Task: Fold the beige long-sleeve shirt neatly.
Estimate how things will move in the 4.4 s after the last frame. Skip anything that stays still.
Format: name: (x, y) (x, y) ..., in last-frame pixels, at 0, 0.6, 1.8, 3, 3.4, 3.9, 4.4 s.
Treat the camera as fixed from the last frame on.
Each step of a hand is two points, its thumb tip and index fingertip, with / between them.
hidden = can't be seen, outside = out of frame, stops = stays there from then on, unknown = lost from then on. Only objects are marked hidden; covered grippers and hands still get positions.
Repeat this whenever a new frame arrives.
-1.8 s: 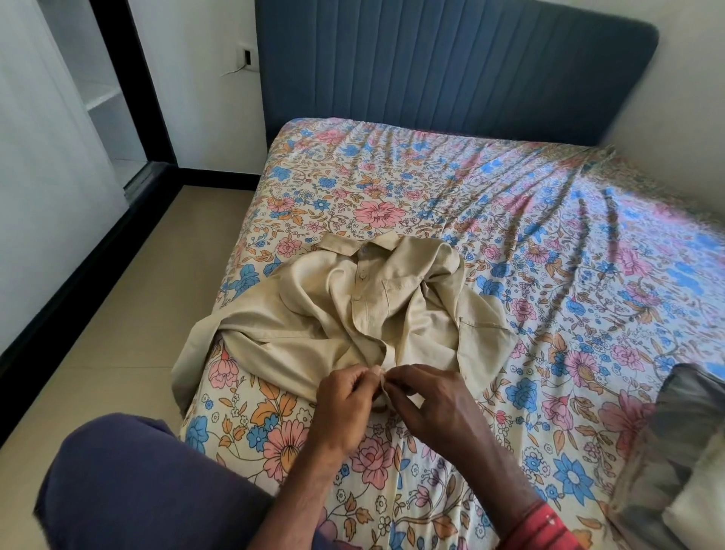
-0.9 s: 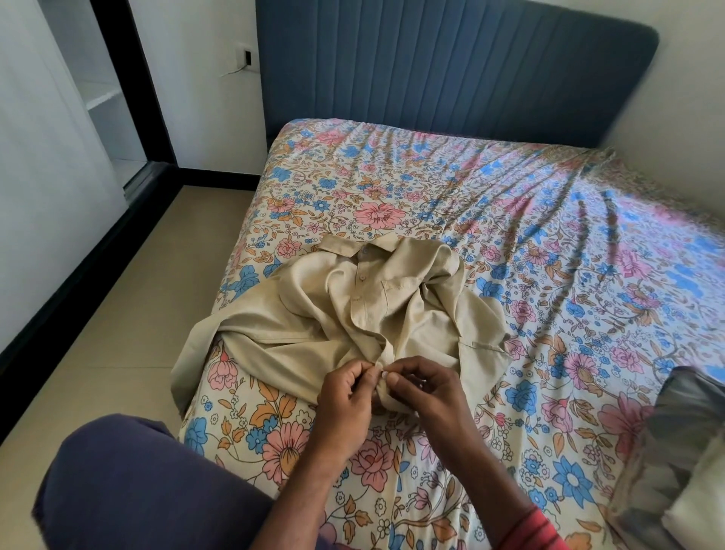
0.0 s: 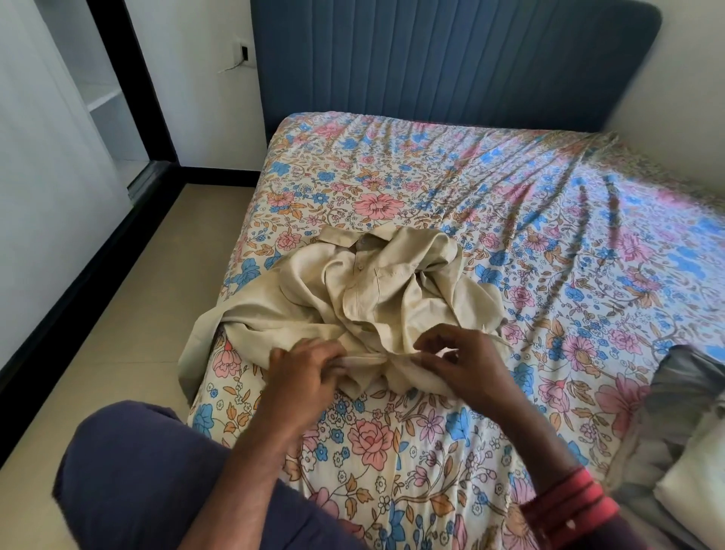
beige long-sleeve shirt: (362, 308) (371, 264) (359, 303) (352, 313) (352, 313) (352, 311) (354, 306)
left hand: (349, 368)/(351, 363) (263, 155)/(287, 145) (367, 364)/(368, 349) (373, 370)/(384, 382) (373, 364)/(386, 384) (366, 359)/(383, 363) (359, 360)/(357, 374)
right hand: (412, 359)/(415, 351) (461, 152)/(455, 160) (397, 362)/(396, 365) (382, 382)/(377, 374) (377, 379)/(376, 375) (380, 369)/(381, 368) (388, 374)/(391, 376)

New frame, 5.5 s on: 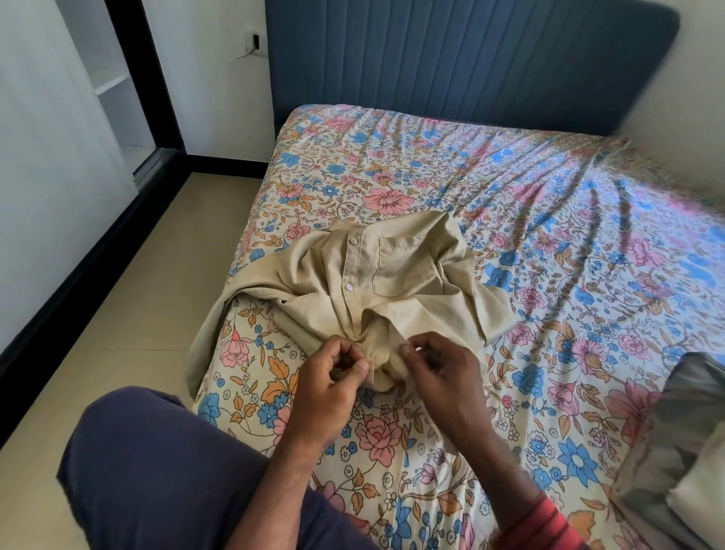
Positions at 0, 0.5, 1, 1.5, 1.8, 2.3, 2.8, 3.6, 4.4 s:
left hand: (365, 366)/(365, 365) (384, 362)/(389, 354) (378, 355)/(370, 340) (374, 356)/(373, 343) (377, 357)/(377, 348) (372, 355)/(370, 348) (370, 353)/(377, 347) (364, 352)/(378, 355) (388, 376)/(371, 360)
right hand: (401, 347)/(401, 353) (379, 347)/(382, 336) (383, 360)/(382, 368) (387, 344)/(386, 350) (385, 351)/(387, 359) (388, 352)/(373, 357) (376, 362)/(379, 352) (373, 370)/(375, 367) (382, 355)/(381, 331)

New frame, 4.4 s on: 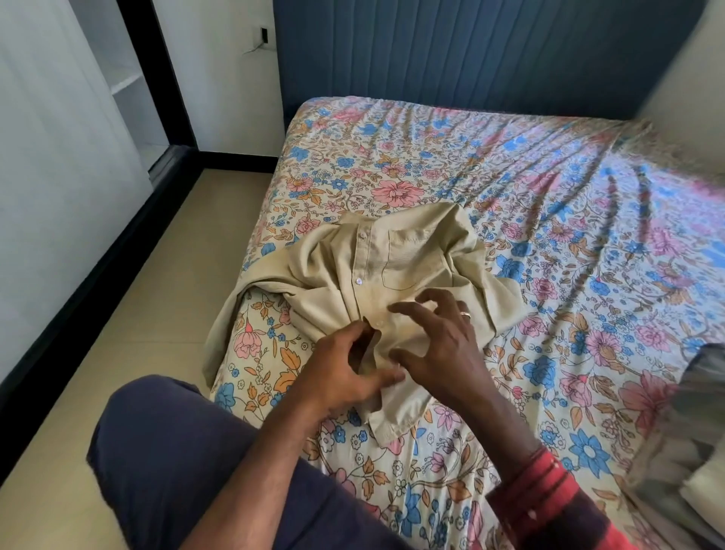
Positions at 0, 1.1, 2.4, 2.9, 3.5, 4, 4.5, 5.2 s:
beige long-sleeve shirt: (379, 301) (390, 314) (385, 93) (331, 5) outside outside outside (388, 4)
left hand: (398, 369)/(382, 352) (397, 277)/(371, 265) outside outside unknown
right hand: (392, 348)/(392, 324) (394, 331)/(386, 332) outside outside unknown

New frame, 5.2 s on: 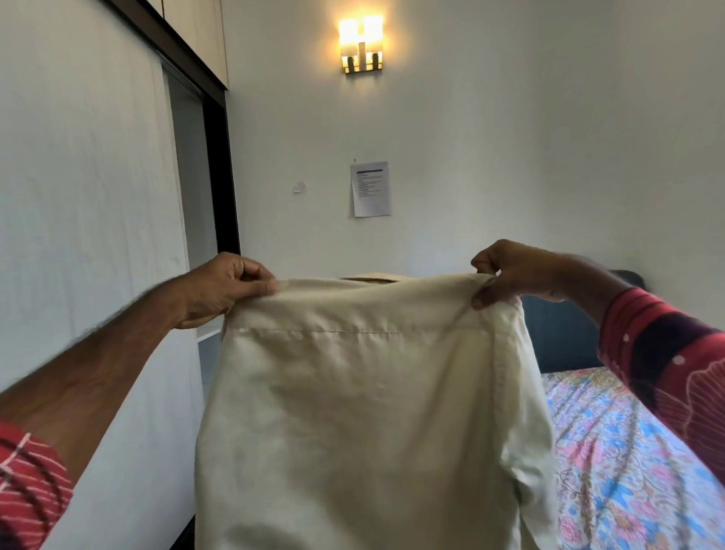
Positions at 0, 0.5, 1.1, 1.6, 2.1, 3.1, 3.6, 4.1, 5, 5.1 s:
beige long-sleeve shirt: (368, 442) (380, 434) (415, 436) (421, 389) (463, 549) outside outside outside outside outside
left hand: (276, 294)/(279, 299) (257, 287)/(264, 283) (294, 283)/(261, 221) (257, 164)/(215, 93) (342, 382)/(333, 336) (417, 518)/(402, 495) outside/(521, 540) outside outside outside
right hand: (479, 312)/(502, 277) (497, 257)/(502, 257) (545, 235)/(551, 189) (668, 70)/(659, 59) (585, 354)/(588, 346) (531, 511)/(548, 502) outside (674, 534)/(679, 503) outside outside

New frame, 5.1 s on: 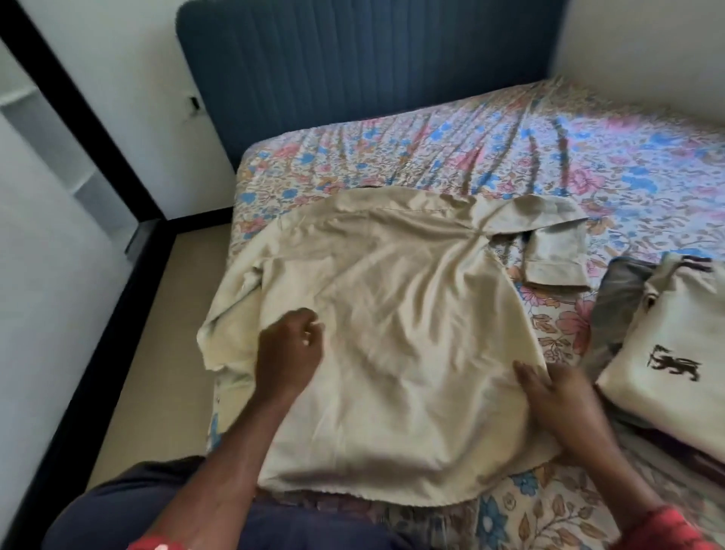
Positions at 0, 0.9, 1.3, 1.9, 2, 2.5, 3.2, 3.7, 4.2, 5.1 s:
beige long-sleeve shirt: (391, 335) (386, 344) (385, 353) (378, 345) (376, 342) (378, 341) (378, 344) (376, 348) (375, 344) (392, 366)
left hand: (320, 324)/(317, 323) (267, 443)/(242, 421) (389, 527)/(358, 482) (349, 406)/(354, 389) (374, 424)/(378, 422) (399, 490)/(402, 485) (395, 464)/(391, 458) (369, 453)/(365, 435) (310, 507)/(313, 499) (264, 446)/(239, 468)
right hand: (517, 366)/(521, 380) (538, 411)/(556, 380) (448, 536)/(438, 489) (429, 406)/(426, 398) (415, 464)/(420, 460) (430, 486)/(429, 478) (441, 463)/(435, 449) (439, 484)/(446, 480) (544, 466)/(536, 434) (556, 452)/(552, 439)

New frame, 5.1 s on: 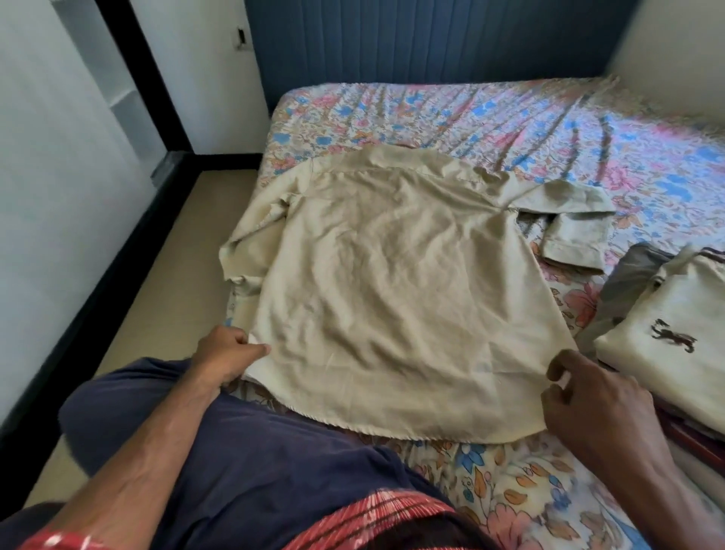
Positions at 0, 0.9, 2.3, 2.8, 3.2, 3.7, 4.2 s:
beige long-sleeve shirt: (402, 289) (381, 231) (361, 227) (394, 231) (441, 254) (438, 266) (437, 281)
left hand: (269, 343)/(246, 354) (186, 239)/(188, 231) (261, 198)/(240, 198) (329, 226)/(311, 224) (384, 258)/(371, 251) (348, 321)/(330, 303) (394, 367)/(408, 328)
right hand: (539, 383)/(537, 371) (211, 242)/(227, 237) (268, 137)/(254, 136) (391, 86)/(390, 78) (466, 192)/(494, 179) (362, 253)/(364, 261) (388, 295)/(394, 245)

